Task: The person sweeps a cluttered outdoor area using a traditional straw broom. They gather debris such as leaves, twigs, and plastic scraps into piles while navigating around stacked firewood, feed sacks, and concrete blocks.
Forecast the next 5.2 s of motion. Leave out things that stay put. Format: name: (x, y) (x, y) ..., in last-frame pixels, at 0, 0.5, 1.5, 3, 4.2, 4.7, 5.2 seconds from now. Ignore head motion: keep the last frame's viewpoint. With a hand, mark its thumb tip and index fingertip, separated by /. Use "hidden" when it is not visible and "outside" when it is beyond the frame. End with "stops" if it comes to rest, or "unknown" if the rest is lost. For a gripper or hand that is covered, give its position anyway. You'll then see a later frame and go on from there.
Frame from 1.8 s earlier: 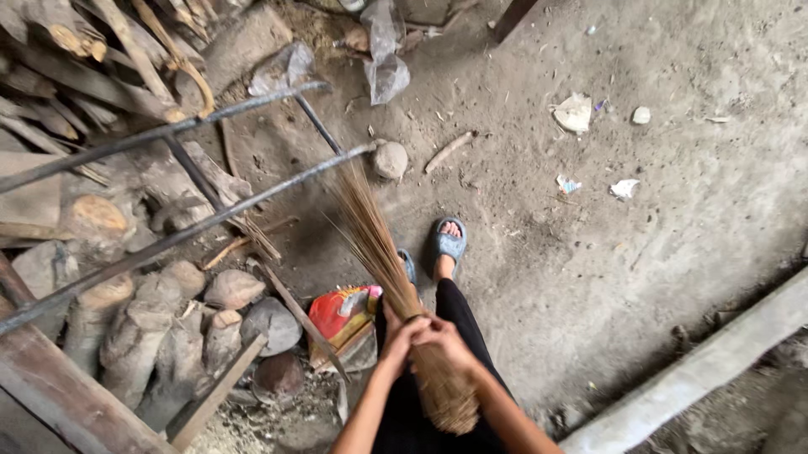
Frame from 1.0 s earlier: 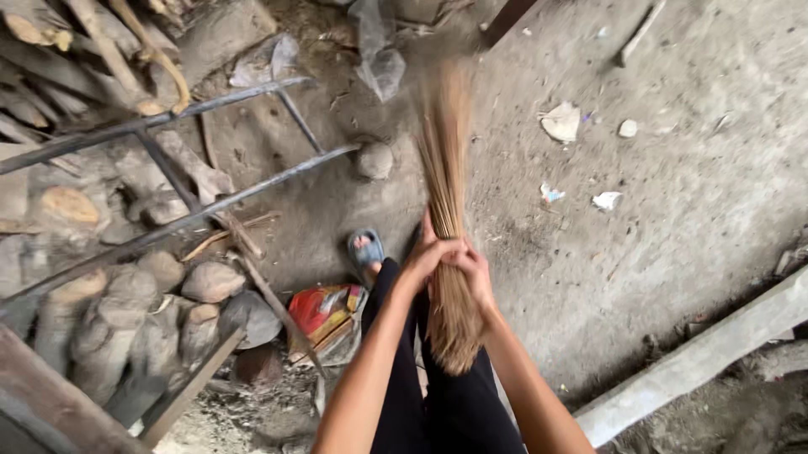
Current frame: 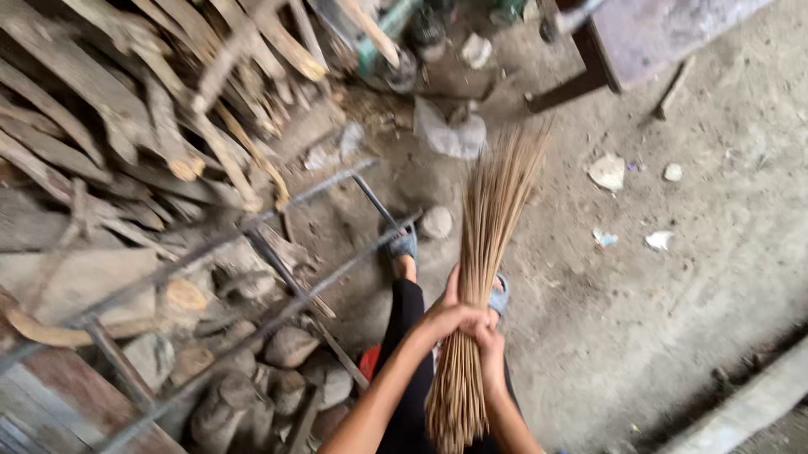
straw broom: (480, 277) (417, 199) (414, 196) (539, 247) (543, 262) (583, 253) (555, 212)
clear plastic bag: (451, 130) (427, 129) (790, 157) stops
crumpled cream paper: hidden hidden (496, 31) (565, 214) (583, 227) stops
left hand: (486, 312)/(462, 253) (433, 221)/(408, 187) (437, 224)/(408, 196) (525, 270)/(525, 228) (553, 316)/(516, 272) (568, 290)/(556, 243) (551, 222)/(519, 188)
right hand: (474, 325)/(458, 330) (435, 219)/(404, 228) (430, 227)/(411, 234) (520, 270)/(517, 267) (545, 323)/(538, 297) (575, 298)/(579, 278) (583, 221)/(556, 223)

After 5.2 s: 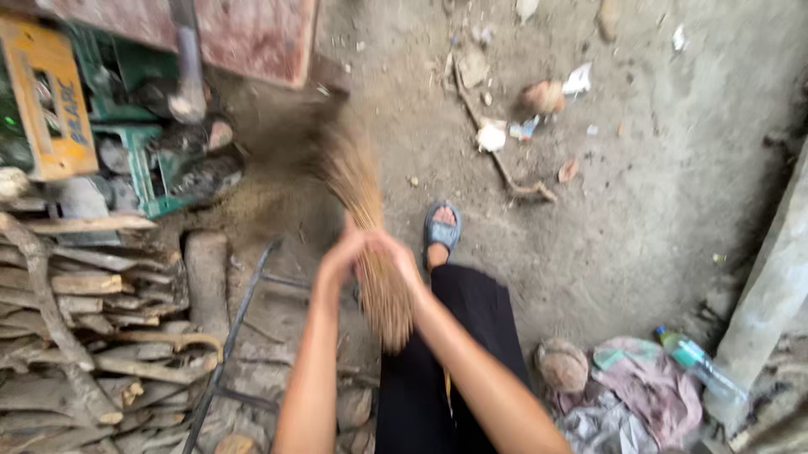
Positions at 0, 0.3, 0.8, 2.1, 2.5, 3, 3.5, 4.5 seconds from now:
straw broom: (367, 227) (398, 240) (426, 135) (442, 51) (514, 87) (444, 255) (477, 201) (482, 32)
left hand: (378, 233)/(342, 215) (426, 264)/(384, 240) (449, 180)/(401, 136) (440, 82)/(427, 57) (510, 71)/(493, 95) (437, 249)/(424, 241) (491, 226)/(471, 213) (463, 98)/(456, 78)
right hand: (377, 232)/(358, 253) (420, 282)/(416, 266) (448, 192)/(430, 197) (427, 78)/(441, 69) (443, 231)/(492, 204) (510, 247)/(484, 264) (385, 306)/(420, 292) (406, 101)/(409, 91)

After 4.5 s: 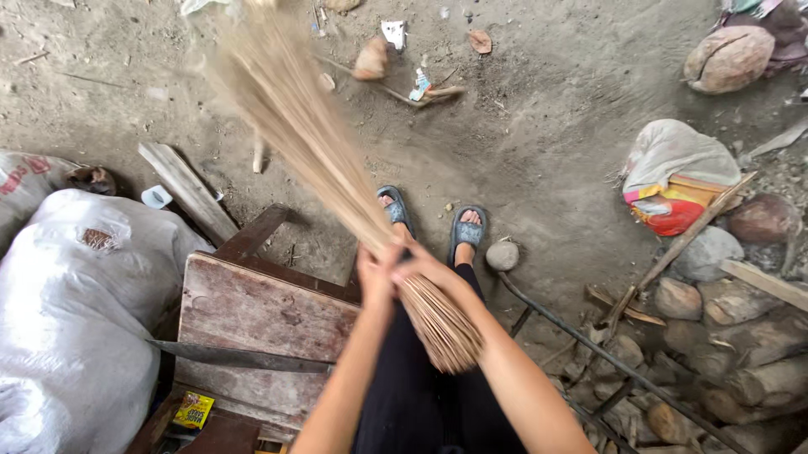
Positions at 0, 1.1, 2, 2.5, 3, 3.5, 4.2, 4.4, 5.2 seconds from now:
straw broom: (356, 208) (512, 168) (434, 51) (401, 37) (414, 51) (417, 21) (466, 82) (564, 25) (483, 171)
crooked wooden stick: (394, 93) (394, 93) (394, 93) (394, 93) (394, 93) (315, 8) (276, 72) (345, 118) (466, 418)
left hand: (399, 242)/(384, 233) (513, 206)/(510, 216) (389, 110)/(395, 109) (391, 104)/(387, 95) (397, 99)/(390, 91) (361, 85)/(358, 80) (312, 142)/(313, 131) (350, 176)/(356, 165) (487, 333)/(478, 344)
right hand: (394, 273)/(387, 258) (496, 221)/(491, 218) (433, 119)/(449, 86) (432, 109)/(443, 83) (444, 118)/(455, 98) (462, 107)/(479, 77) (495, 121)/(496, 128) (606, 92)/(604, 90) (520, 210)/(523, 203)

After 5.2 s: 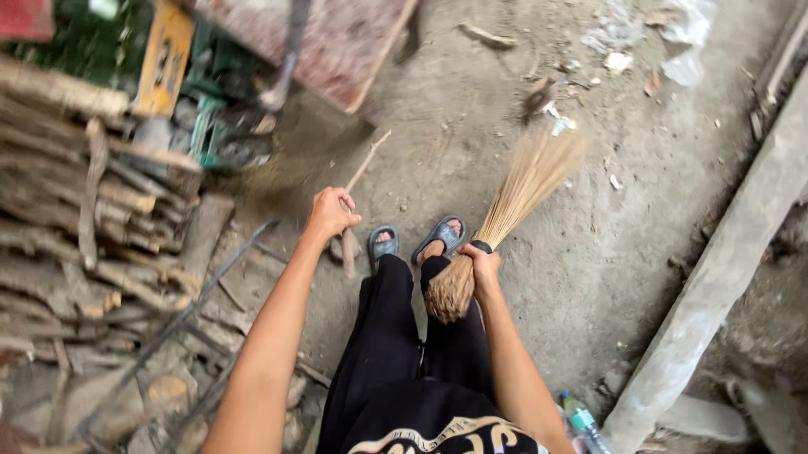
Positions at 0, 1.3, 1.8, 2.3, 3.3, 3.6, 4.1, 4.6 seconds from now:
straw broom: (499, 224) (214, 287) (286, 262) (420, 242) (570, 270) (575, 300) (609, 341) (676, 308)
left hand: (357, 219)/(348, 210) outside (231, 252)/(211, 250) (403, 246)/(394, 228) (536, 165)/(541, 159) (582, 175)/(571, 174) (617, 187)/(627, 188) (673, 208)/(677, 205)
right hand: (465, 249)/(467, 252) (212, 304)/(220, 306) (281, 272)/(283, 278) (402, 255)/(398, 256) (544, 328)/(542, 312) (558, 278)/(553, 278) (584, 350)/(572, 342) (653, 321)/(648, 324)

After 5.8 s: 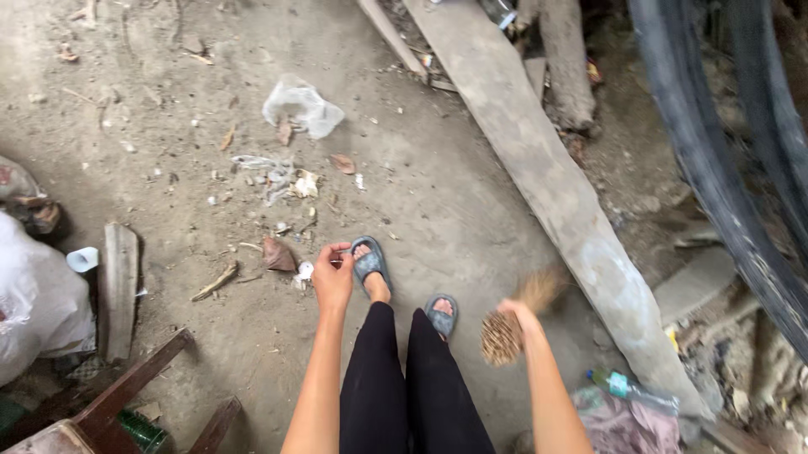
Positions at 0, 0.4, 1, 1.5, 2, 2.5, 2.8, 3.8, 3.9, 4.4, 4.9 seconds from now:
straw broom: (520, 309) (465, 247) (508, 191) (510, 94) (509, 101) (499, 191) (518, 228) (480, 233) (484, 191) (515, 239) (506, 258)
left hand: (347, 256)/(347, 247) (333, 242)/(331, 232) (335, 218)/(331, 208) (396, 157)/(388, 151) (408, 162)/(399, 155) (398, 199)/(391, 191) (382, 233)/(378, 223) (370, 249)/(364, 239) (373, 249)/(367, 239) (393, 230)/(389, 220) (387, 240)/(382, 232)
right hand: (497, 297)/(494, 305) (468, 294)/(467, 277) (550, 255)/(538, 228) (514, 104)/(508, 113) (520, 139)/(536, 138) (525, 220)/(528, 218) (510, 259)/(518, 261) (513, 299)/(515, 268) (512, 259)/(523, 235) (534, 264)/(539, 279) (534, 290)/(542, 314)

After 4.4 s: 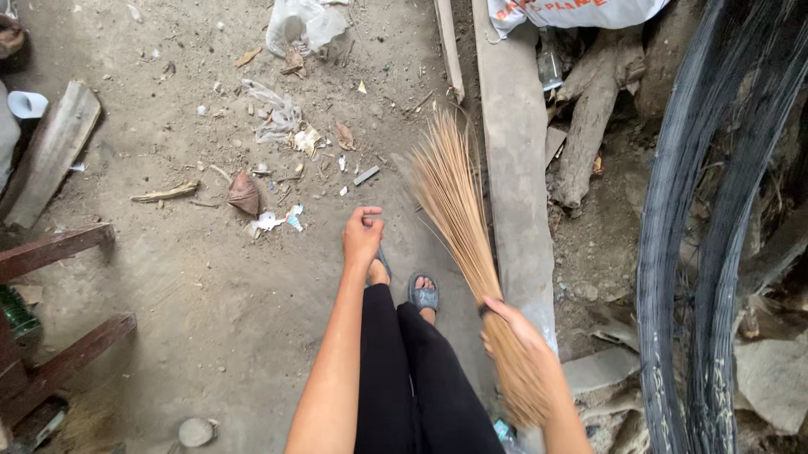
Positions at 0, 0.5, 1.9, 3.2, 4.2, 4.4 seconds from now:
straw broom: (480, 271) (468, 286) (423, 219) (392, 163) (447, 237) (445, 225)
left hand: (377, 218)/(377, 206) (366, 224)/(364, 215) (345, 202)/(344, 190) (333, 213)/(309, 204) (352, 238)/(321, 258) (363, 249)/(336, 269)
right hand: (488, 300)/(486, 314) (482, 323)/(479, 345) (406, 241)/(408, 241) (443, 214)/(442, 220) (502, 243)/(494, 242) (463, 240)/(466, 241)

